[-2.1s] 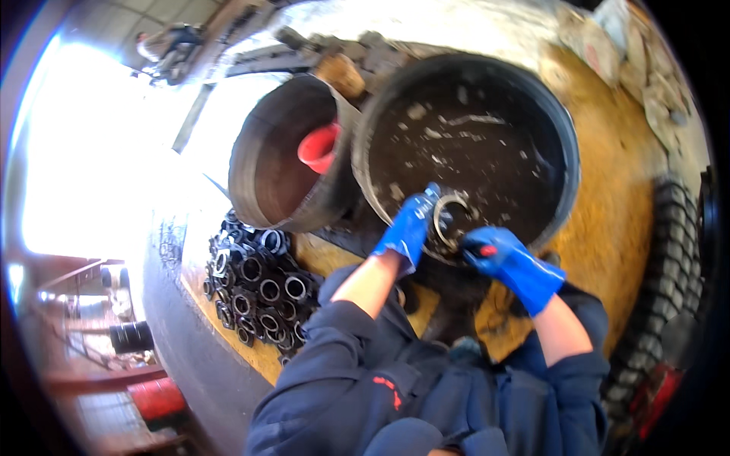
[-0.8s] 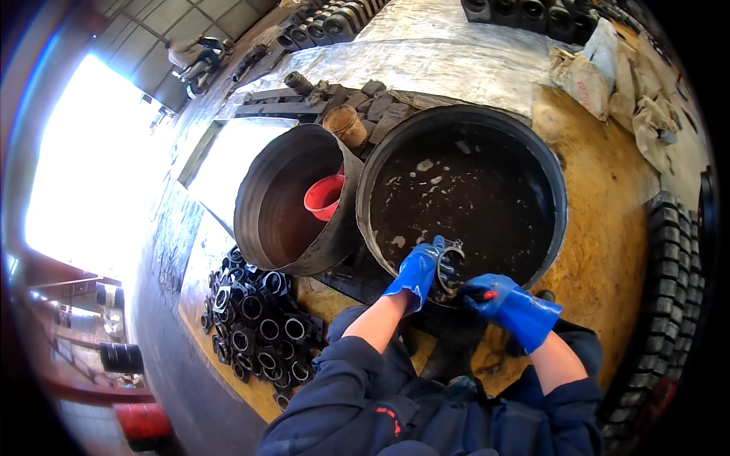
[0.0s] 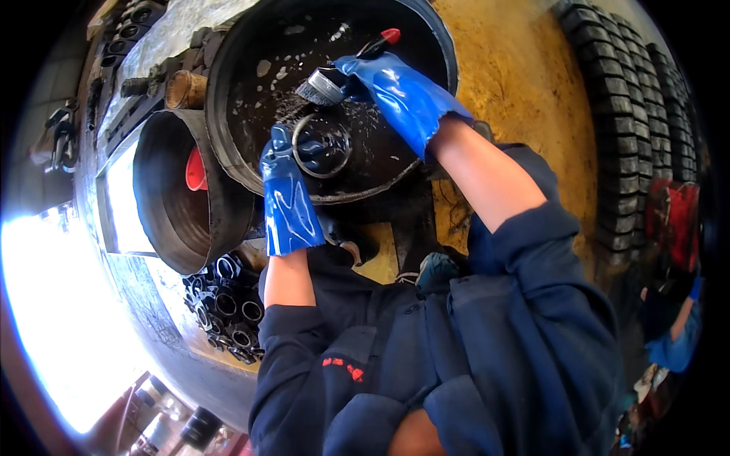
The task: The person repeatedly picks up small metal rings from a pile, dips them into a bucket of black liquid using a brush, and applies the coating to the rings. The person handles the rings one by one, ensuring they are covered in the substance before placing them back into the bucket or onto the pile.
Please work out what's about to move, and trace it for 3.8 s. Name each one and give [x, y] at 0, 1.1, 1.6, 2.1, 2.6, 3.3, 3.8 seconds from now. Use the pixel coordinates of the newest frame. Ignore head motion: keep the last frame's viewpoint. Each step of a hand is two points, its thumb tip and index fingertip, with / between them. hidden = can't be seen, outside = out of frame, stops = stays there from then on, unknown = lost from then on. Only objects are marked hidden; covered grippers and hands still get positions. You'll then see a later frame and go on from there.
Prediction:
metal ring with square flange: [322, 145] [301, 150] [308, 154] [309, 151] [321, 152] [336, 143] [351, 148]
paintbrush with red-tipped black handle: [346, 68] [366, 97] [378, 97] [355, 99] [336, 97] [379, 66] [374, 97]
left hand: [279, 143]/[289, 146] [268, 153]/[282, 150] [268, 161]/[279, 144] [275, 149]/[286, 140] [289, 144]/[295, 140] [340, 131]/[328, 131] [320, 148]/[331, 140]
right hand: [368, 95]/[376, 103] [356, 102]/[364, 105] [364, 95]/[371, 105] [361, 92]/[367, 100] [328, 96]/[331, 103] [384, 60]/[381, 70] [369, 108]/[376, 113]

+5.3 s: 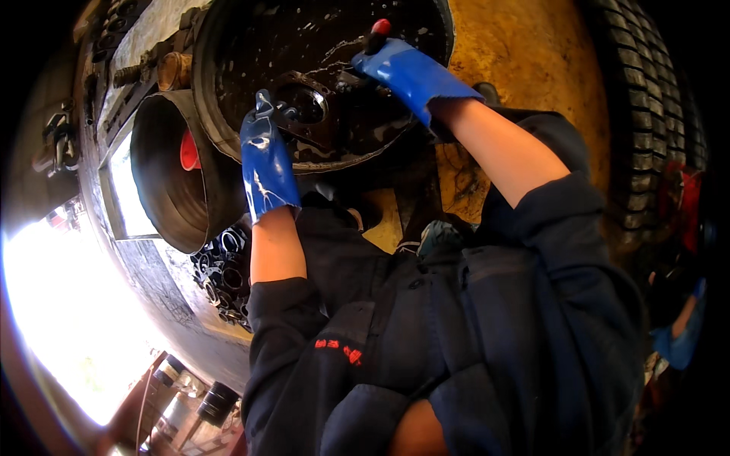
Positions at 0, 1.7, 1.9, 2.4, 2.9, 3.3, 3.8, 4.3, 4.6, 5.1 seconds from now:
metal ring with square flange: [302, 111] [315, 125] [319, 120] [315, 122] [327, 94] [323, 100] [311, 118] [335, 120] [337, 108] [324, 93]
paintbrush with red-tipped black handle: [365, 55] [330, 105] [330, 91] [342, 88] [357, 69] [346, 84] [330, 86] [360, 92] [359, 78] [348, 77]
left hand: [261, 103]/[278, 107] [286, 92]/[292, 111] [288, 88]/[298, 108] [290, 85]/[301, 103] [344, 94]/[330, 90] [306, 86]/[309, 94] [281, 85]/[292, 100] [314, 84]/[315, 106] [313, 82]/[314, 106] [333, 97]/[312, 102]
right hand: [346, 62]/[361, 64] [341, 98]/[321, 89] [337, 100]/[337, 90] [342, 100]/[347, 94] [350, 89]/[359, 97] [351, 95]/[351, 88] [328, 113]/[333, 104] [343, 115]/[353, 106] [341, 108]/[356, 101] [337, 102]/[351, 97]

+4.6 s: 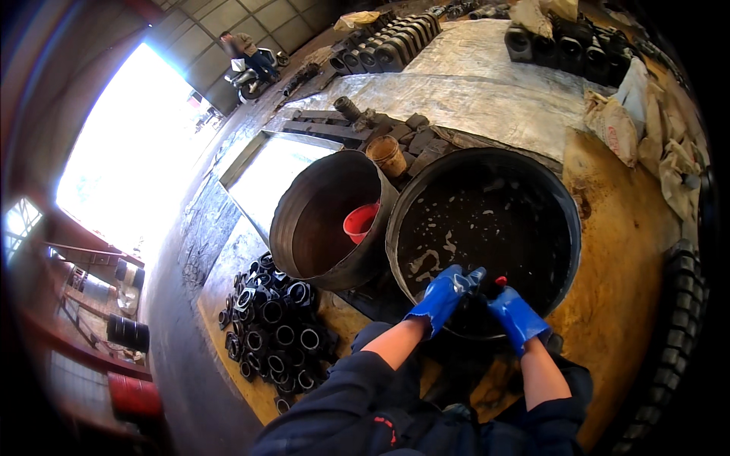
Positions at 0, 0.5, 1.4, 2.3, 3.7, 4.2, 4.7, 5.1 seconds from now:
metal ring with square flange: [477, 296] [475, 281] [468, 279] [452, 288] [451, 293] [447, 298] [447, 293] [441, 296]
paintbrush with red-tipped black handle: [498, 287] [494, 281] [509, 278] [503, 271] [506, 284] [489, 271] [495, 277] [453, 298]
left hand: [480, 272]/[465, 283] [479, 288]/[463, 278] [451, 277]/[452, 261] [433, 253]/[434, 269] [445, 256]/[443, 264] [437, 264]/[435, 270] [440, 267]/[436, 271] [445, 266]/[440, 270]
right hand: [476, 298]/[484, 299] [477, 292]/[483, 294] [502, 283]/[507, 288] [494, 271]/[500, 275] [494, 285]/[498, 287] [485, 268]/[482, 276] [496, 275]/[491, 283] [464, 302]/[454, 287]

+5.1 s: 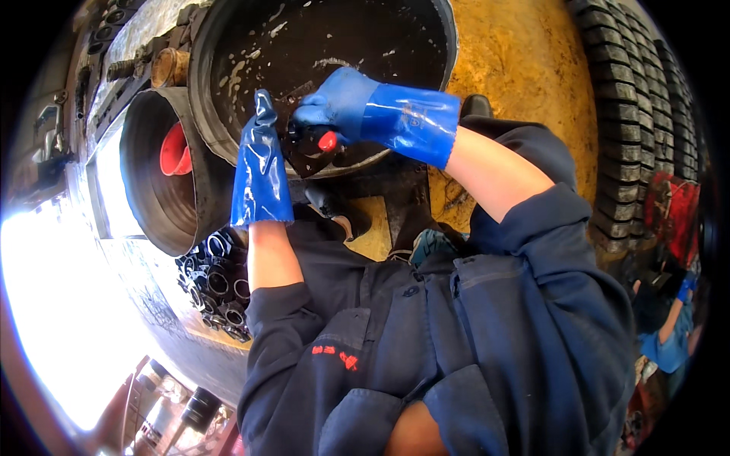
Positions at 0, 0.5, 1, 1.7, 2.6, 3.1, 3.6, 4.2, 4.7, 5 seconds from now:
metal ring with square flange: [303, 141] [314, 120] [299, 118] [299, 101] [287, 120] [305, 135] [297, 130] [312, 132] [298, 118] [303, 108]
paintbrush with red-tipped black handle: [316, 133] [340, 103] [331, 97] [338, 80] [364, 66] [335, 62] [352, 71] [324, 92] [359, 56] [349, 47]
left hand: [277, 110]/[281, 116] [289, 99]/[290, 106] [302, 113]/[296, 108] [310, 113]/[294, 113] [243, 117]/[252, 111] [272, 118]/[280, 113] [264, 105]/[279, 116] [287, 96]/[295, 113] [269, 100]/[280, 110] [278, 94]/[287, 102]
right hand: [332, 127]/[305, 122] [328, 108]/[337, 118] [323, 112]/[335, 109] [331, 95]/[340, 93] [356, 66]/[365, 71] [329, 58]/[339, 66] [345, 75]/[357, 75] [322, 103]/[329, 95] [352, 61]/[358, 63] [355, 61]/[354, 72]

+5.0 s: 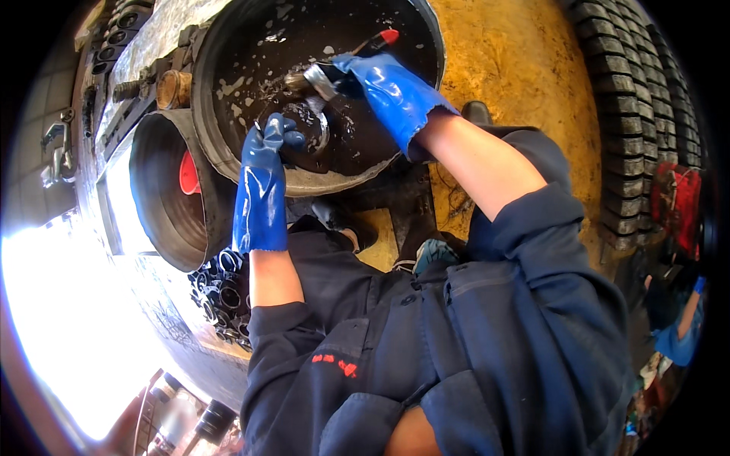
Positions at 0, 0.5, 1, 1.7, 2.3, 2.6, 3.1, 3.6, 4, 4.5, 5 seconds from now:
metal ring with square flange: [301, 128] [286, 127] [280, 131] [307, 147] [331, 125] [331, 115] [327, 119] [324, 121] [327, 121] stops
paintbrush with red-tipped black handle: [340, 66] [320, 96] [332, 87] [356, 102] [374, 99] [359, 88] [348, 87] stops
left hand: [276, 116]/[285, 123] [253, 124]/[265, 128] [238, 127]/[244, 125] [305, 126]/[310, 128] [370, 145]/[341, 134] [367, 140]/[337, 132] [359, 141]/[328, 133] [356, 140]/[328, 134] stops
right hand: [346, 80]/[346, 91] [325, 90]/[326, 99] [326, 83]/[338, 91] [344, 113]/[360, 107] [356, 117]/[344, 109] [352, 108]/[346, 102] [344, 102]/[334, 101] [338, 112]/[331, 102] [340, 107]/[336, 96] [342, 111]/[339, 105] [345, 105]/[342, 103]

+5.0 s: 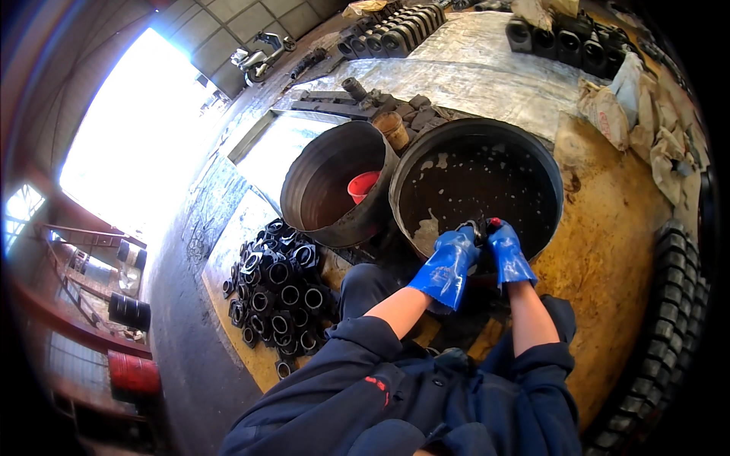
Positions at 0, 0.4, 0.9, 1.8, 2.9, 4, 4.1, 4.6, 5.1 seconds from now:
paintbrush with red-tipped black handle: [494, 223] [487, 218] [473, 209] [472, 207] [472, 206] [503, 218] [503, 219] [513, 217] [514, 217]
right hand: [484, 233]/[483, 230] [480, 227]/[477, 222] [476, 231]/[475, 223] [474, 229]/[475, 221] [474, 231]/[475, 225] [492, 227]/[488, 217] [491, 226]/[486, 217] [497, 227]/[494, 217] [496, 226]/[494, 217]

